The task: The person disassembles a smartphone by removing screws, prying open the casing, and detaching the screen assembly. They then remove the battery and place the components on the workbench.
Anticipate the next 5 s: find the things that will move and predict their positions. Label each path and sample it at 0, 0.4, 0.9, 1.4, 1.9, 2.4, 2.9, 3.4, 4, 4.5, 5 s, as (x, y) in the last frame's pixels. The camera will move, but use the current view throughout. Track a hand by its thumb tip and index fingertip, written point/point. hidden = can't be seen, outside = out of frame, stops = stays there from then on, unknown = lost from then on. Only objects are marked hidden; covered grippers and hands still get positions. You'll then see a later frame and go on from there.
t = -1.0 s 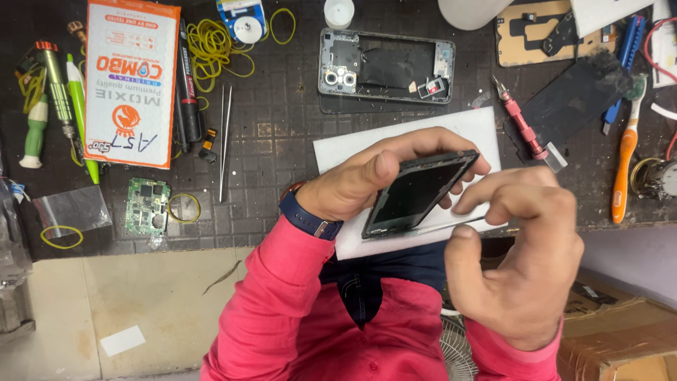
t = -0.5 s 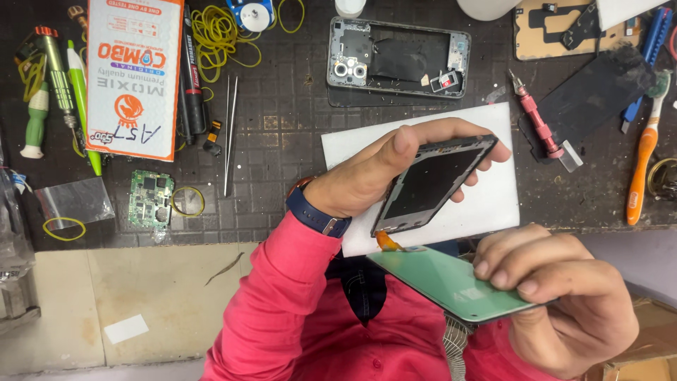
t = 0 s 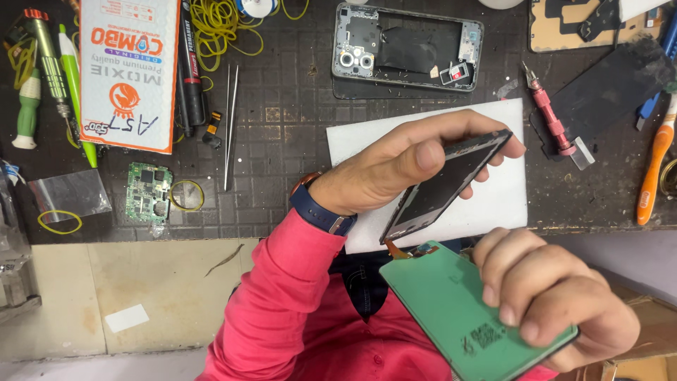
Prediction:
phone chassis with battery: (444, 187) (444, 186) (441, 182) (445, 172) (443, 169) (449, 150) (469, 120) (468, 112) (469, 101) stops
green-backed screen assembly: (471, 312) (483, 257) (474, 275) (442, 285) (470, 291) (515, 155) (510, 142) (531, 112) (510, 108) (528, 101) (574, 127)
left hand: (421, 153)/(499, 148) (429, 158)/(496, 137) (431, 154)/(494, 133) (425, 150)/(496, 135) (422, 170)/(488, 128) (437, 114)/(445, 93) (459, 120)/(473, 97) (465, 161)/(447, 68) (462, 180)/(429, 50) (460, 156)/(419, 38) (455, 149)/(438, 56)
right hand: (533, 343)/(525, 326) (552, 268)/(548, 251) (576, 273)/(548, 231) (447, 324)/(439, 303) (437, 274)/(436, 245) (511, 210)/(489, 189) (502, 186)/(476, 144) (486, 172)/(470, 138) (487, 155)/(467, 122) (508, 160)/(488, 125) (532, 186)/(536, 149)

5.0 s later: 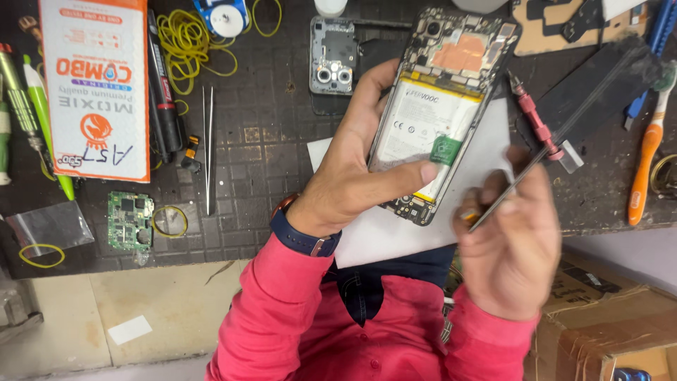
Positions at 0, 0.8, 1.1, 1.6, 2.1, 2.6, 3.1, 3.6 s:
phone chassis with battery: (440, 116) (430, 128) (444, 131) (410, 155) (392, 192) (400, 220) (391, 254) (415, 221)
green-backed screen assembly: (550, 143) (672, 45) (659, 33) (669, 23) stops
left hand: (429, 171)/(411, 70) (413, 169)/(418, 68) (415, 179)/(431, 68) (403, 217)/(451, 104) (404, 209)/(424, 165) (405, 227)/(428, 216) (391, 222)/(435, 267) (337, 215)/(365, 219)
right hand: (511, 201)/(516, 161) (648, 129)/outside (635, 123)/(667, 97) (438, 224)/(467, 177) (437, 225)/(465, 180) (458, 226)/(501, 182) (470, 202)/(451, 178) (492, 193)/(476, 180)

